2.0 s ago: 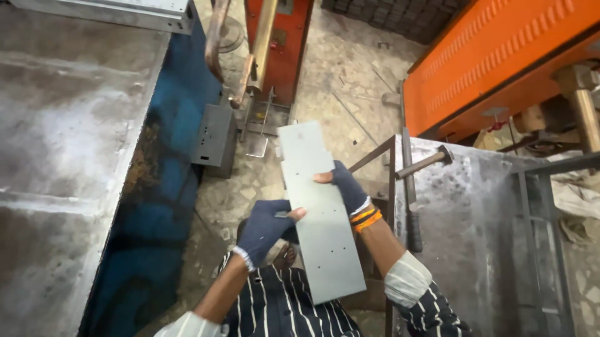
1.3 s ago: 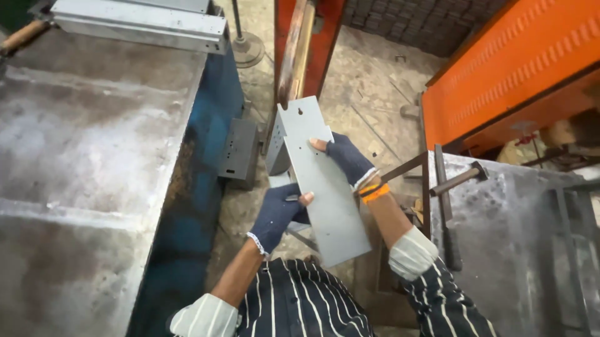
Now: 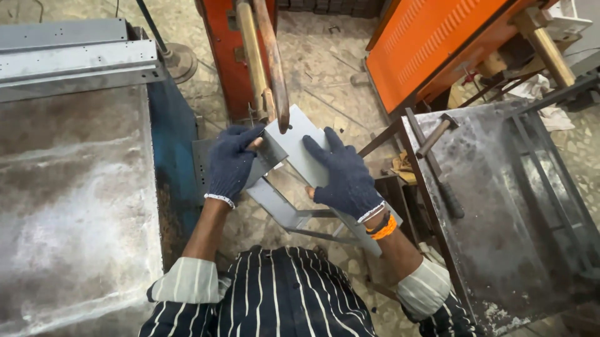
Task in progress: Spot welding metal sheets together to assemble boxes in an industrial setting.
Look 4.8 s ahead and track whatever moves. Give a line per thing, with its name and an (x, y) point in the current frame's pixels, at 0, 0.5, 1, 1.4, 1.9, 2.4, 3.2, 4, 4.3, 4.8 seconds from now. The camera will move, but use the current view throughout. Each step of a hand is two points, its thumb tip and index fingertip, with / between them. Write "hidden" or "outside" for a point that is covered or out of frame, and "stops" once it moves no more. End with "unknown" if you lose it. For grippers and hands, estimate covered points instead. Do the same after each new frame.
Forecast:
left hand: (258, 139)/(258, 126) (283, 146)/(267, 124) (283, 144)/(268, 124) (283, 146)/(268, 126) (283, 147)/(265, 122) (286, 145)/(269, 125) (276, 139)/(267, 114) (262, 137)/(258, 124) (260, 133)/(255, 122) (257, 131)/(250, 121)
right hand: (310, 192)/(305, 138) (299, 191)/(303, 139) (300, 189)/(302, 137) (300, 189)/(302, 137) (302, 192)/(301, 140) (301, 193)/(302, 142) (301, 196)/(301, 141) (300, 192)/(296, 138) (296, 191)/(294, 138) (297, 186)/(297, 136)

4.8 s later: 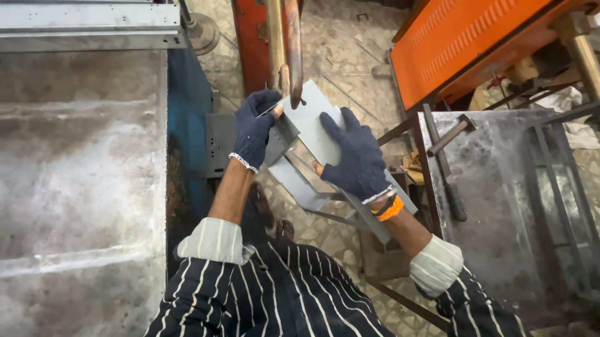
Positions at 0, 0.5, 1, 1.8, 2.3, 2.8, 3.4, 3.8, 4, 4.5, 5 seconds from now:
left hand: (281, 108)/(276, 96) (283, 109)/(278, 99) (288, 113)/(281, 100) (292, 114)/(282, 105) (303, 147)/(290, 103) (309, 143)/(290, 105) (313, 143)/(291, 105) (309, 144)/(289, 107) (308, 142)/(289, 105) (303, 132)/(282, 96) (299, 132)/(279, 99)
right hand: (316, 165)/(323, 114) (318, 168)/(328, 115) (317, 169)/(329, 118) (320, 173)/(331, 122) (323, 173)/(335, 123) (322, 174)/(336, 123) (325, 173)/(337, 122) (325, 177)/(335, 124) (324, 174)/(337, 122) (318, 162)/(330, 112) (323, 165)/(327, 111)

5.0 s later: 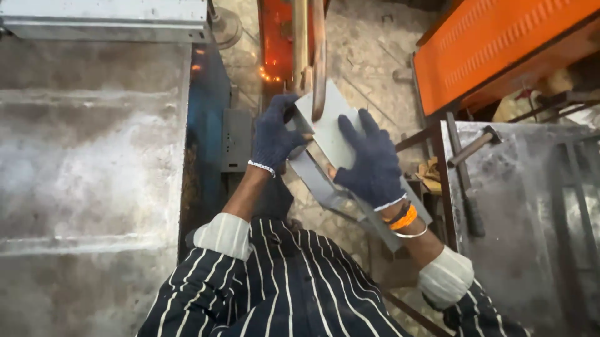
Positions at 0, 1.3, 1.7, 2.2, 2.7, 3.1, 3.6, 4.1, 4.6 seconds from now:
grey sheet-metal box frame: (349, 168) (363, 157) (343, 185) (361, 199) (379, 236) (340, 205) (332, 198) (326, 202) (317, 199)
hammer with wooden handle: (473, 147) (473, 147) (473, 147) (473, 147) (473, 147) (473, 147) (475, 134) (480, 139) (503, 180)
small flat metal strip: hidden hidden hidden hidden (308, 164) (314, 162) (322, 159) (314, 158) (315, 148)
left hand: (313, 136)/(296, 102) (327, 147)/(298, 112) (322, 149)/(307, 115) (310, 160)/(318, 139) (305, 181)/(307, 175) (309, 161)/(314, 167) (328, 171)/(330, 175) (317, 174)/(319, 169) (317, 159)/(315, 166)
right hand: (336, 173)/(345, 118) (353, 174)/(348, 124) (322, 176)/(361, 121) (340, 189)/(383, 139) (348, 228)/(392, 178) (401, 249)/(451, 175) (452, 149)/(462, 156) (491, 133)/(467, 150) (501, 180)/(493, 180)

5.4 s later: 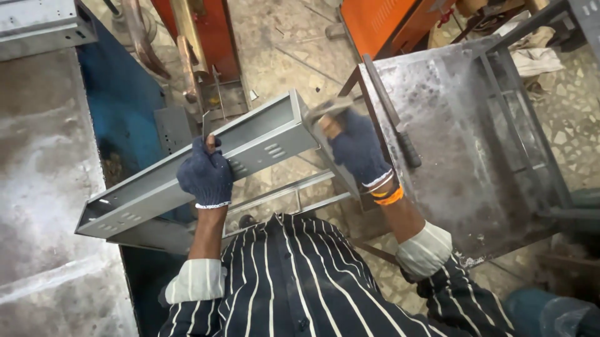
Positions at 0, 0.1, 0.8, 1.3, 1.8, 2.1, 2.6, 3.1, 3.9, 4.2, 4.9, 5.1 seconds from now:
grey sheet-metal box frame: (220, 176) (221, 174) (229, 175) (242, 171) (249, 164) (250, 168) (187, 171) (195, 170) (143, 224) (136, 209) (152, 154) (160, 153)
hammer with wooden handle: (330, 120) (331, 128) (389, 84) (372, 97) stops
small flat metal strip: (206, 126) (202, 123) (220, 125) (232, 125) (237, 128) (208, 136) (241, 146) (52, 111) (124, 141) (102, 136) (114, 69) (116, 67)
left hand: (208, 138)/(213, 144) (206, 139)/(211, 144) (206, 142)/(214, 149) (233, 138)/(236, 139) (240, 144)/(237, 147) (209, 153)/(206, 151) (230, 167)/(227, 155) (56, 124)/(73, 145) (126, 152)/(146, 170) (106, 145)/(134, 168) (119, 80)/(141, 108) (122, 78)/(145, 104)
right hand: (328, 114)/(323, 112) (325, 128)/(326, 127) (381, 84)/(385, 71) (328, 91)/(325, 77) (282, 167)/(289, 156) (303, 170)/(314, 156) (235, 187)/(234, 179) (246, 176)/(259, 177) (219, 173)/(219, 165) (194, 185)/(201, 135) (191, 138)/(213, 77) (197, 129)/(213, 76)

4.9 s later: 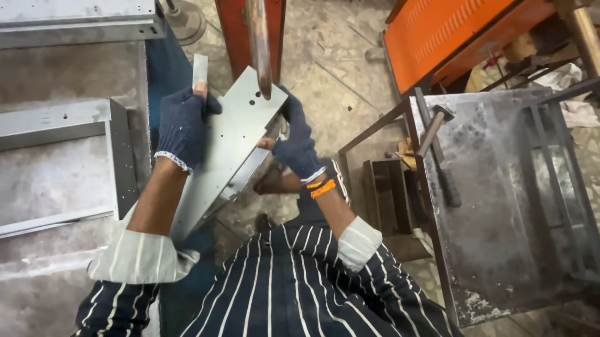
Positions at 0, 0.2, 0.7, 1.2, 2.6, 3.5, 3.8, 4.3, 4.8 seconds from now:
grey sheet-metal box frame: (217, 154) (223, 153) (225, 161) (217, 162) (229, 163) (227, 162) (224, 164) (222, 167) (225, 174)
small flat metal strip: (200, 72) (200, 71) (211, 88) (237, 154) (293, 98) hidden hidden hidden hidden
left hand: (202, 83)/(215, 111) (204, 81)/(218, 107) (212, 102)/(227, 120) (231, 160)/(224, 142) (234, 122)/(227, 98) (235, 112)/(229, 97) (233, 116)/(227, 99) (233, 116)/(226, 99) (233, 127)/(225, 107)
right hand: (255, 144)/(283, 89) (259, 135)/(280, 87) (258, 146)/(285, 95) (238, 160)/(242, 144) (288, 101)/(281, 94) (255, 124)/(284, 92) (252, 128)/(280, 94) (254, 130)/(281, 96) (272, 141)/(281, 102)

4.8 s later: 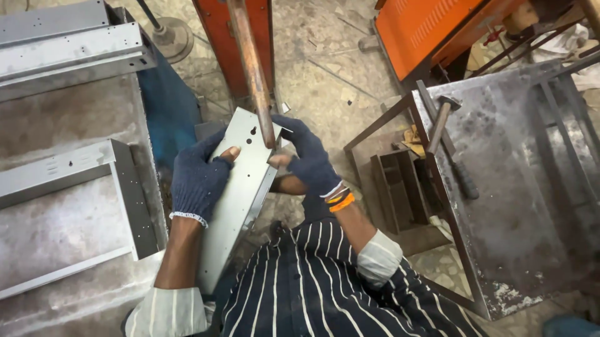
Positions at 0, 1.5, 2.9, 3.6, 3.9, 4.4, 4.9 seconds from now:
grey sheet-metal box frame: (232, 197) (226, 196) (230, 195) (234, 186) (222, 186) (209, 190) (208, 186)
left hand: (235, 150)/(224, 131) (240, 147)/(232, 128) (242, 149)/(236, 132) (245, 134)/(239, 120) (241, 135)/(235, 122) (239, 139)/(230, 127) (238, 140)/(233, 130)
right hand: (274, 158)/(278, 118) (262, 163)/(285, 122) (267, 162)/(284, 130) (269, 146)/(286, 105) (276, 160)/(288, 117) (280, 172)/(288, 132) (283, 174)/(288, 136)

